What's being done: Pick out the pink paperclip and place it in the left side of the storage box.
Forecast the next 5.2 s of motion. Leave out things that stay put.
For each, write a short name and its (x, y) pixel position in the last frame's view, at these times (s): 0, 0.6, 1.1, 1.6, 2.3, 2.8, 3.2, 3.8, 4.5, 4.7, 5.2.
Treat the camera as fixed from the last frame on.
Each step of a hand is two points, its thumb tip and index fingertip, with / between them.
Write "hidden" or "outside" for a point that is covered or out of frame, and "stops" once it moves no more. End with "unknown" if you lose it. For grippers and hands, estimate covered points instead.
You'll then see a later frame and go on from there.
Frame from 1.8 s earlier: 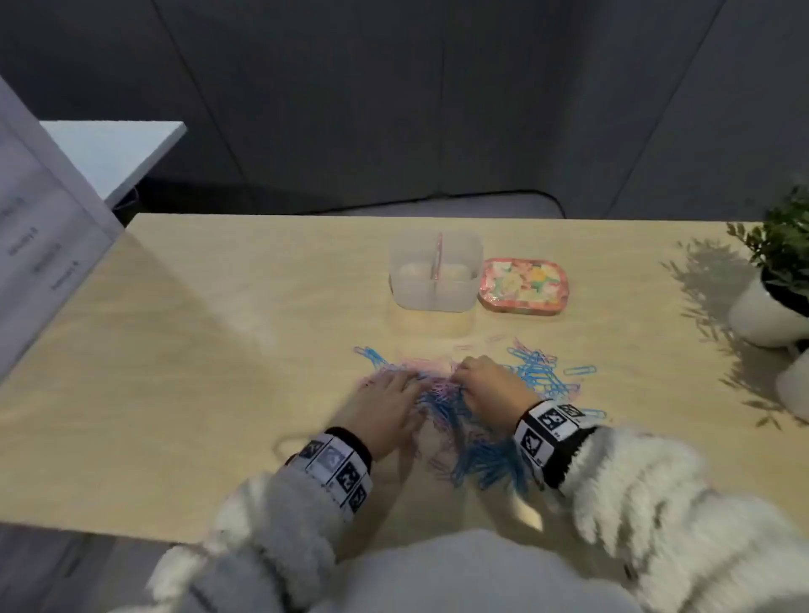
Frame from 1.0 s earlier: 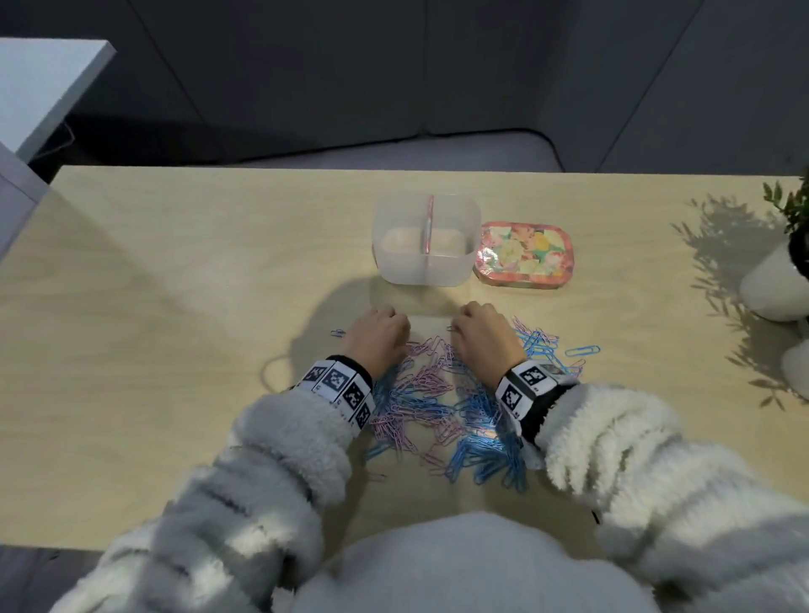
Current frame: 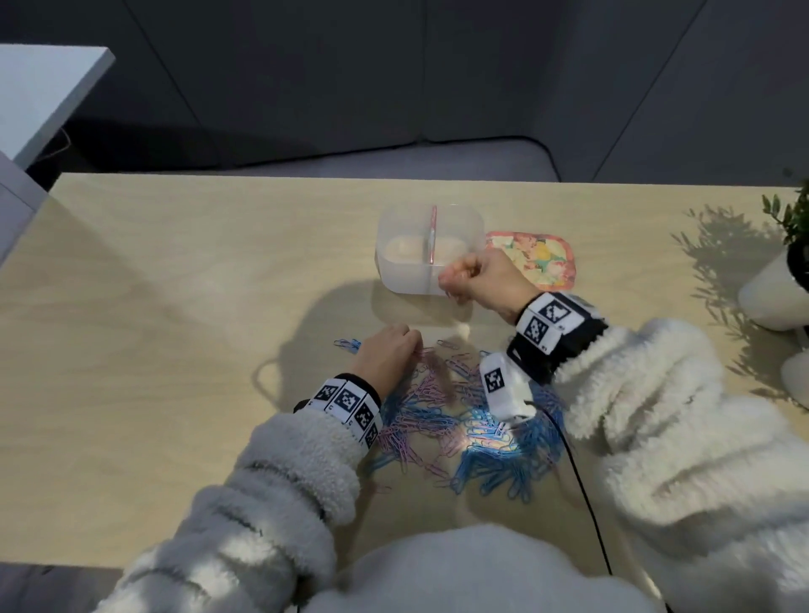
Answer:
pink paperclip: (445, 278) (463, 247) hidden hidden hidden hidden hidden hidden hidden hidden hidden
small bunch of pink paperclips: hidden hidden hidden hidden hidden (434, 245) (434, 254) (470, 298) hidden hidden hidden
linked blue paperclips: hidden hidden hidden hidden hidden (420, 272) (428, 285) (440, 307) stops
left hand: (411, 350)/(413, 345) (402, 238)/(401, 241) (439, 352)/(426, 341) (434, 348)/(429, 331) (425, 348)/(425, 343) (412, 348)/(417, 348) (408, 300)/(410, 300) (400, 242)/(404, 244) (361, 327)/(361, 329) (379, 326)/(378, 318) (418, 342)/(415, 339)
right hand: (441, 284)/(440, 283) (484, 241)/(464, 241) (457, 368)/(463, 362) (467, 333)/(453, 323) (481, 354)/(469, 353) (432, 231)/(425, 228) (430, 245)/(424, 242) (464, 286)/(464, 279) (424, 222)/(409, 222) (442, 276)/(429, 281) (459, 360)/(452, 364)

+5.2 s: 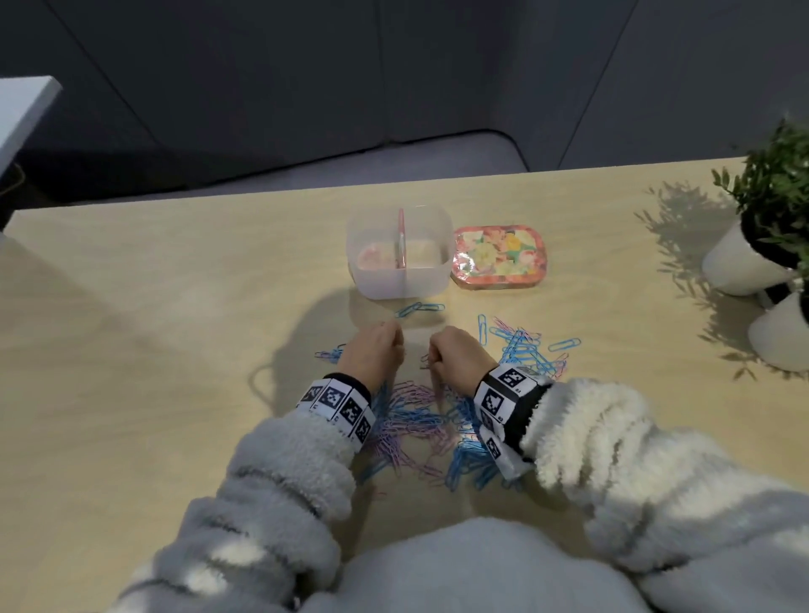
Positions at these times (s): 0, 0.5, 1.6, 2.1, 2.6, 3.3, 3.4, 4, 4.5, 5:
pink paperclip: (426, 361) hidden (416, 326) hidden hidden hidden hidden hidden hidden hidden
small bunch of pink paperclips: hidden hidden hidden hidden (356, 378) (300, 374) (291, 381) (311, 393) (328, 403) hidden
left hand: (400, 345)/(396, 342) (396, 359)/(387, 355) (344, 289)/(359, 286) (319, 385)/(324, 381) (353, 389)/(346, 379) (293, 369)/(306, 364) (287, 359)/(294, 367) (336, 414)/(321, 413) (324, 390)/(323, 396) (342, 392)/(319, 393)
right hand: (442, 359)/(435, 363) (424, 401)/(414, 380) (404, 314)/(403, 313) (388, 234)/(379, 235) (390, 383)/(390, 383) (387, 370)/(385, 371) (394, 362)/(391, 360) (393, 346)/(381, 350) (348, 351)/(348, 349) (329, 337)/(327, 337)

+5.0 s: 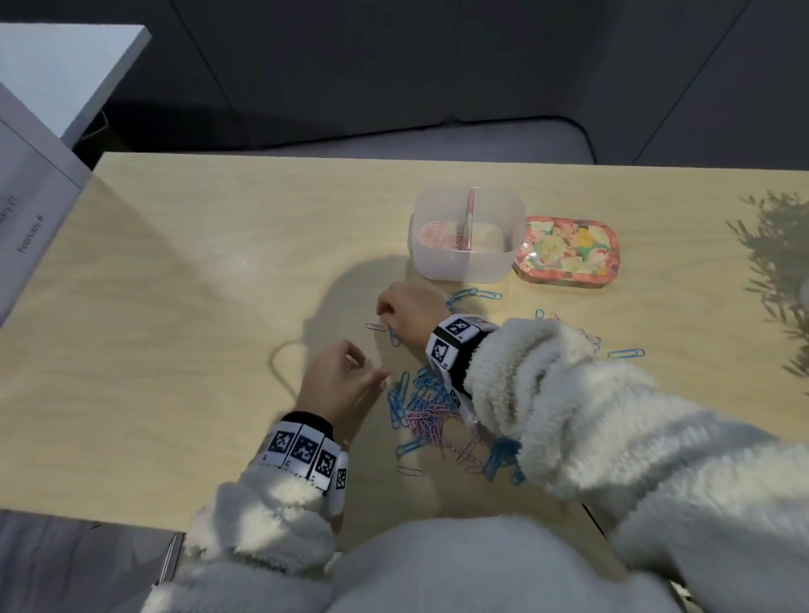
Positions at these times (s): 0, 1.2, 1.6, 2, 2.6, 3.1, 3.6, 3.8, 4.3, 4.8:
small bunch of pink paperclips: hidden (410, 307) (443, 234) hidden hidden hidden hidden hidden hidden hidden
left hand: (390, 366)/(367, 364) (422, 288)/(414, 296) (449, 214)/(445, 221) (408, 251)/(425, 248) (464, 369)/(456, 360) (442, 346)/(443, 344) (423, 340)/(414, 368) (445, 372)/(430, 376) (447, 370)/(440, 365) (432, 348)/(431, 356)
right hand: (383, 310)/(380, 309) (456, 347)/(460, 349) (490, 290)/(499, 289) (455, 208)/(440, 197) (474, 359)/(473, 342) (538, 314)/(525, 309) (455, 360)/(461, 359) (485, 343)/(486, 345) (484, 377)/(482, 373) (466, 388)/(467, 373)

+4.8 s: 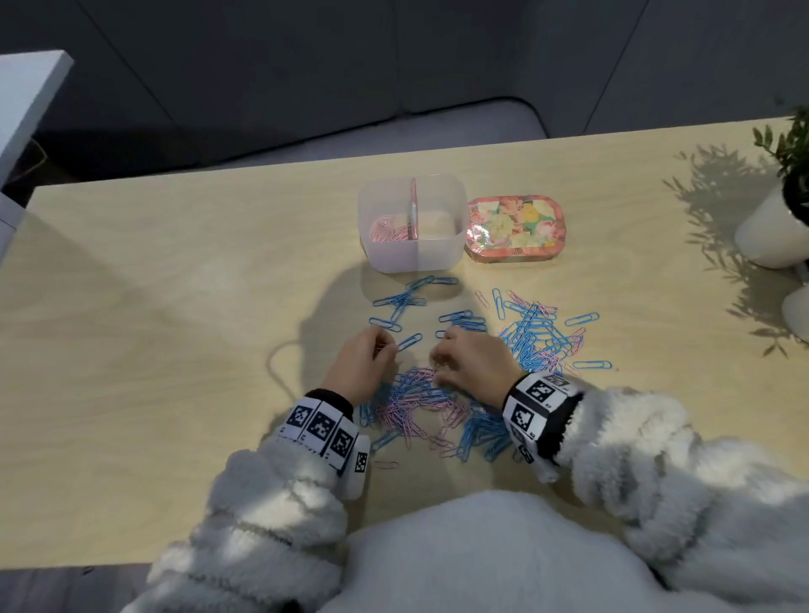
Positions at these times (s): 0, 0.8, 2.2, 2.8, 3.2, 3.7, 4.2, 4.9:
left hand: (394, 341)/(393, 348) (383, 339)/(392, 349) (401, 213)/(404, 212) (371, 358)/(373, 356) (384, 365)/(384, 361) (373, 406)/(378, 398) (394, 410)/(388, 405) (387, 425)/(385, 407)
right hand: (432, 375)/(433, 360) (433, 278)/(446, 286) (471, 353)/(463, 352) (468, 349)/(460, 349) (428, 345)/(421, 350) (421, 347)/(427, 350) (404, 386)/(410, 385) (411, 433)/(410, 396)

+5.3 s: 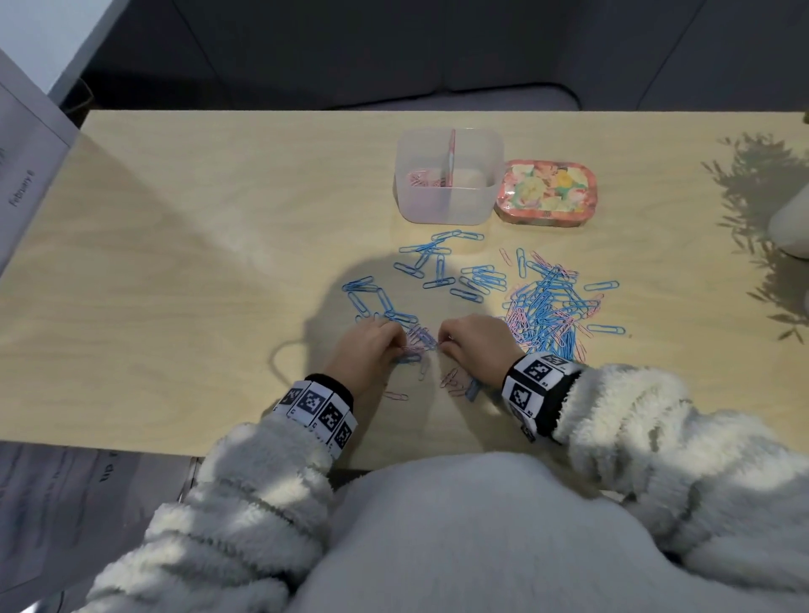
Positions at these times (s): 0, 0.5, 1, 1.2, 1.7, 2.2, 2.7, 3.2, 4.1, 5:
small bunch of pink paperclips: (415, 340) (414, 180) hidden hidden hidden hidden hidden hidden hidden hidden
left hand: (403, 351)/(398, 347) (410, 188)/(414, 188) (414, 173)/(418, 173) (413, 261)/(415, 263) (394, 312)/(392, 308) (386, 361)/(374, 357) (401, 392)/(386, 383) (442, 331)/(435, 327) (439, 363)/(439, 357) (435, 372)/(437, 342)
right hand: (442, 340)/(442, 339) (486, 274)/(488, 280) (477, 192)/(481, 195) (436, 145)/(441, 148) (413, 269)/(414, 274) (437, 311)/(440, 312) (428, 372)/(421, 366) (461, 332)/(460, 324) (504, 338)/(502, 338) (483, 367)/(487, 367)

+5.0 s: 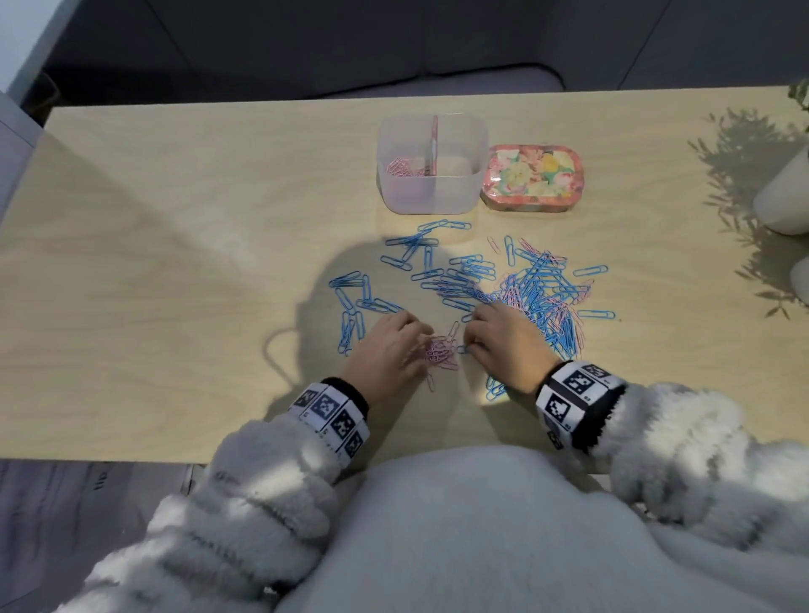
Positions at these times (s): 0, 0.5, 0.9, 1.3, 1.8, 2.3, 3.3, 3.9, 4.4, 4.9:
small bunch of pink paperclips: hidden hidden hidden hidden hidden hidden (423, 352) (424, 348) (407, 316) (412, 158)
small bunch of pink paperclips: hidden hidden hidden hidden hidden hidden (438, 352) (432, 347) (444, 339) (477, 282)
left hand: (427, 366)/(428, 335) (418, 363)/(419, 349) (428, 371)/(421, 341) (408, 362)/(395, 344) (405, 351)/(411, 354) (380, 354)/(382, 348) (411, 360)/(412, 349) (427, 357)/(424, 340) (408, 315)/(410, 314) (410, 164)/(414, 152)
right hand: (475, 358)/(479, 358) (432, 378)/(442, 342) (422, 376)/(429, 347) (440, 349)/(432, 345) (442, 287)/(434, 281) (427, 137)/(410, 136) (449, 356)/(441, 340) (434, 342)/(433, 336) (447, 338)/(449, 337) (477, 287)/(477, 286)

